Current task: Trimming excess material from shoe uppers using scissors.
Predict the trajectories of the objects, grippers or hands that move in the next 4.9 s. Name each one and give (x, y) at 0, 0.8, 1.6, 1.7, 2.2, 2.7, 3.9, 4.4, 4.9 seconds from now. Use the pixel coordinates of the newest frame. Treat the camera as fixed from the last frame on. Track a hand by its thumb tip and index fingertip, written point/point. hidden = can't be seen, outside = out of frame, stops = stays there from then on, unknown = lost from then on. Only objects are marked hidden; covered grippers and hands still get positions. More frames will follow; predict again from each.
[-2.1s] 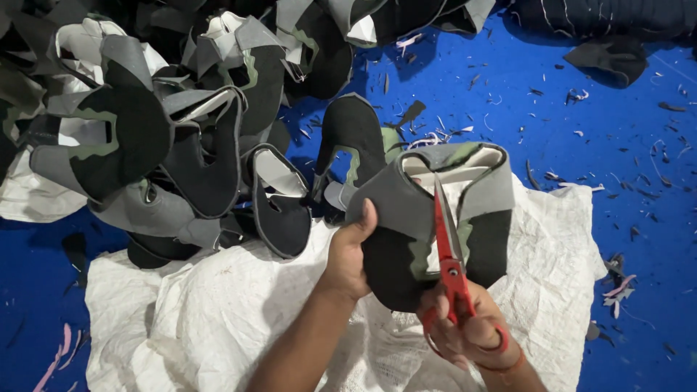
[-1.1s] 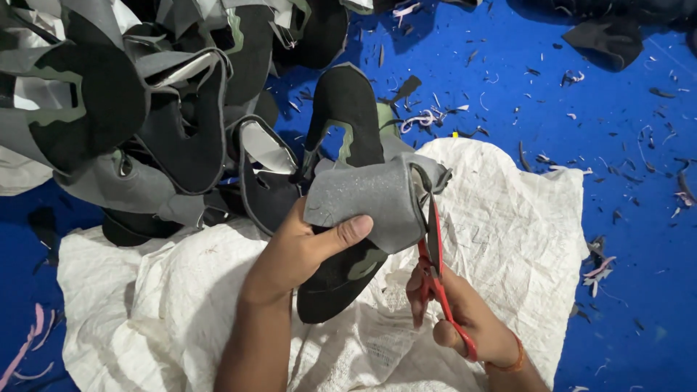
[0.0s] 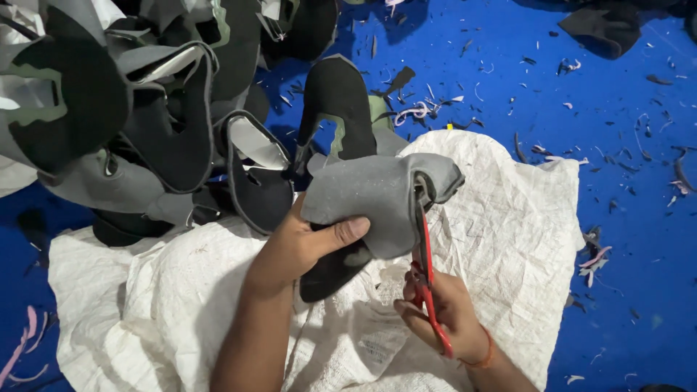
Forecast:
red-handled scissors: (426, 274) (426, 286) (416, 281) (404, 280) (406, 282) (455, 251) (518, 236) (580, 241) (475, 302)
black and grey shoe upper: (370, 212) (383, 210) (375, 201) (342, 175) (369, 187) (345, 154) (394, 204) (431, 203) (358, 149)
left hand: (363, 225)/(370, 195) (391, 238)/(387, 213) (369, 225)/(363, 186) (341, 206)/(332, 166) (366, 223)/(364, 198) (385, 272)/(397, 187) (413, 262)/(424, 228) (406, 328)/(434, 280) (396, 219)/(414, 179)
right hand: (402, 306)/(409, 294) (398, 335)/(407, 312) (394, 311)/(405, 306) (387, 311)/(400, 306) (380, 334)/(387, 300) (408, 284)/(416, 260) (464, 287)/(483, 222) (486, 240)/(529, 231) (505, 322)/(434, 340)

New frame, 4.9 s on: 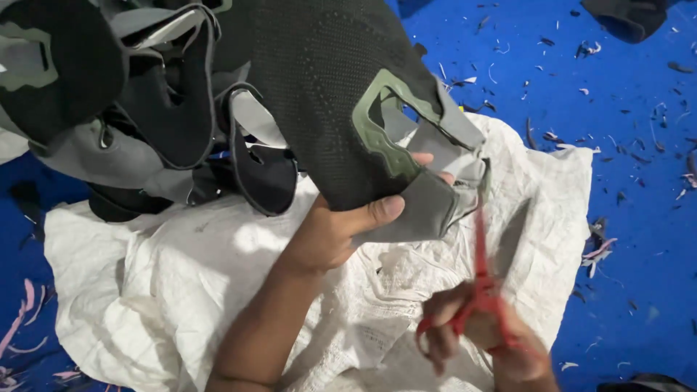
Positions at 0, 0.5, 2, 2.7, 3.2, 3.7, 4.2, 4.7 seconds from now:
red-handled scissors: (484, 289) (452, 289) (516, 222) (549, 198) (592, 221) (568, 222) (573, 200) (564, 205)
black and grey shoe upper: (365, 125) (370, 130) (367, 111) (435, 203) (451, 200) hidden hidden hidden
black and grey shoe upper: (349, 94) (349, 94) (349, 94) (349, 94) (349, 94) (349, 94) (367, 125) (392, 121)
left hand: (404, 202)/(424, 159) (379, 226)/(398, 187) (358, 226)/(361, 170) (401, 204)/(402, 153) (468, 147)/(480, 128) (535, 111)/(599, 52) (339, 168)/(345, 137) (365, 234)/(374, 201)
right hand: (516, 310)/(440, 328) (529, 341)/(438, 338) (473, 268)/(470, 231) (492, 221)/(513, 194) (571, 214)/(563, 198) (539, 216)/(539, 199) (533, 206)/(534, 194) (539, 218)/(531, 192)

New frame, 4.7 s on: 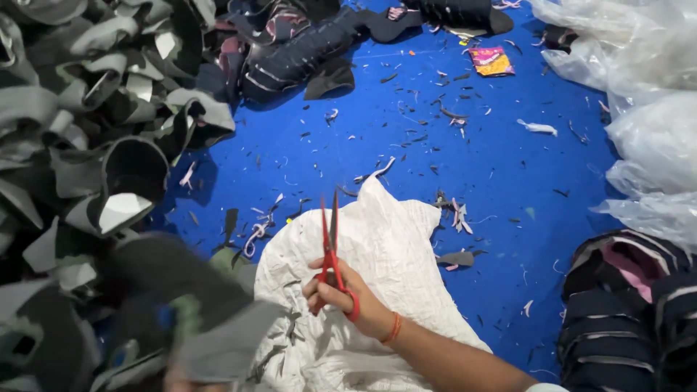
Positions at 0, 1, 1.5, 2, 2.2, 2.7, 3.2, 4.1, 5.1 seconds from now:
red-handled scissors: (330, 259) (299, 265) (299, 265) (284, 266) (285, 262) (310, 299) (284, 339) (288, 344) (261, 364)
black and grey shoe upper: (191, 316) (191, 337) (184, 339) (178, 354) (180, 352) (176, 348) (176, 326) (181, 325) (199, 318)
left hand: outside/(254, 365) (279, 364)/(245, 318) (236, 361)/(234, 358) (258, 368)/(258, 364) (249, 364)/(250, 357) (214, 342)/(218, 346) (234, 336)/(233, 343) (234, 338)/(232, 346) (219, 350)/(213, 340)
right hand: (321, 288)/(310, 269) (290, 328)/(278, 281) (296, 325)/(282, 282) (291, 323)/(275, 288) (291, 320)/(275, 287) (302, 346)/(300, 306) (318, 320)/(297, 371) (321, 326)/(306, 376) (282, 360)/outside

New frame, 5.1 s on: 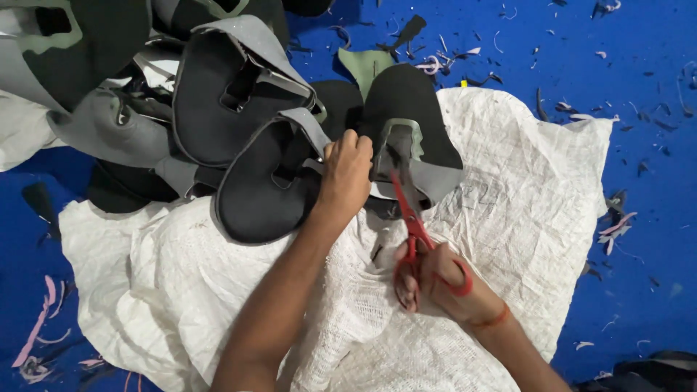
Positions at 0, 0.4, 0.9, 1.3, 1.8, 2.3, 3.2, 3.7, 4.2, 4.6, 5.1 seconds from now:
red-handled scissors: (414, 223) (396, 214) (395, 208) (393, 209) (433, 212) (501, 131) (533, 126) (447, 199) (469, 160) (470, 158) (539, 158)
black and grey shoe upper: (408, 136) (397, 138) (396, 136) (392, 137) (391, 147) (372, 125) (366, 113) (274, 95) (369, 142) (393, 146) (499, 131)
left hand: (363, 165)/(369, 155) (363, 161)/(366, 154) (360, 165)/(363, 154) (364, 163)/(358, 155) (384, 160)/(339, 134) (371, 163)/(378, 144) (397, 183)/(408, 137) (326, 157)/(323, 104) (371, 191)/(373, 172) (395, 168)/(395, 159) outside
right hand: (439, 242)/(402, 256) (428, 218)/(391, 250) (409, 228)/(397, 242) (405, 224)/(391, 240) (411, 238)/(409, 226) (446, 176)/(471, 144) (469, 162)/(486, 142) (421, 229)/(430, 185) (426, 201)/(447, 168) (435, 200)/(447, 167) (481, 183)/(494, 178)

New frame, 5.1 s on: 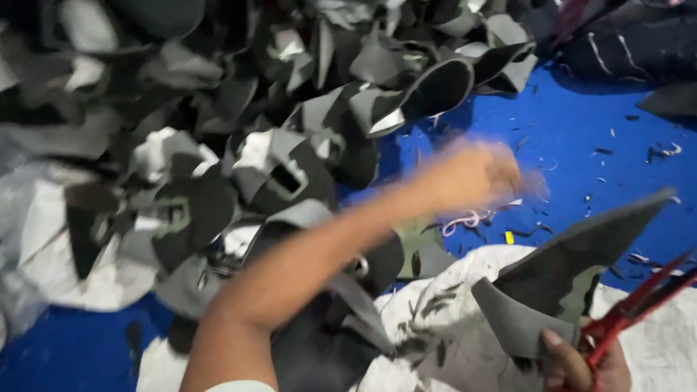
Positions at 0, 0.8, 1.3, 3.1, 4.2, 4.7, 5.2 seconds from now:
red-handled scissors: (615, 318) (647, 311) (628, 301) (493, 351) (492, 335) (566, 309) (610, 314)
black and grey shoe upper: (561, 283) (562, 278) (555, 266) (372, 226) (361, 208) (423, 336) (453, 355)
black and grey shoe upper: (338, 136) (425, 175) (364, 265) hidden hidden (421, 246) (421, 246)
left hand: (522, 180)/(505, 169) (413, 183)/(412, 182) (344, 299)/(346, 297) (406, 304)/(399, 282) (396, 310)/(404, 308) (433, 344)/(451, 327) (419, 364)/(468, 340)
right hand: (549, 339)/(565, 334) (574, 329)/(591, 323) (563, 322)/(571, 312) outside/(485, 357) (471, 373)/(470, 332) (515, 334)/(528, 292) (541, 338)/(565, 304)

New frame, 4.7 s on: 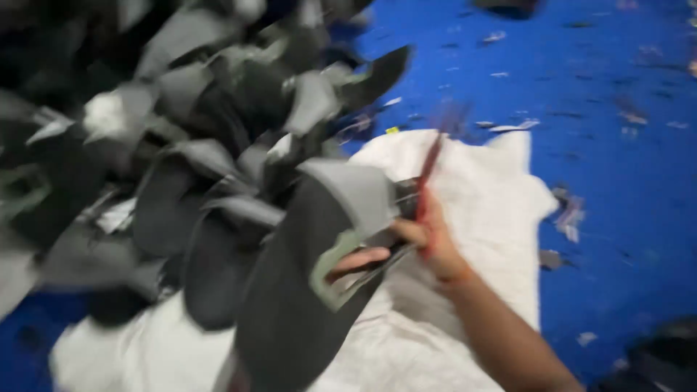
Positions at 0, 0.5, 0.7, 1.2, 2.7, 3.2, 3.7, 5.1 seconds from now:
red-handled scissors: (425, 191) (453, 181) (459, 180) (459, 177) (503, 186) (452, 180) (437, 180) (450, 176)
black and grey shoe upper: (321, 261) (338, 261) (338, 256) (366, 241) hidden hidden hidden hidden
black and grey shoe upper: (294, 163) (294, 163) (294, 163) (294, 163) (294, 163) (302, 172) (305, 169) (394, 214)
left hand: (337, 267)/(349, 247) (299, 279)/(344, 242) (306, 279)/(331, 246) (329, 267)/(330, 218) (432, 132)/(439, 94) (337, 218)/(316, 174) (309, 183)/(285, 161) (366, 267)/(380, 237)
right hand: (391, 226)/(395, 187) (409, 221)/(423, 185) (405, 219)/(424, 187) (419, 199)/(427, 180) (468, 191)/(468, 180) (425, 194)/(427, 182) (411, 199)/(413, 187) (428, 196)/(426, 183)

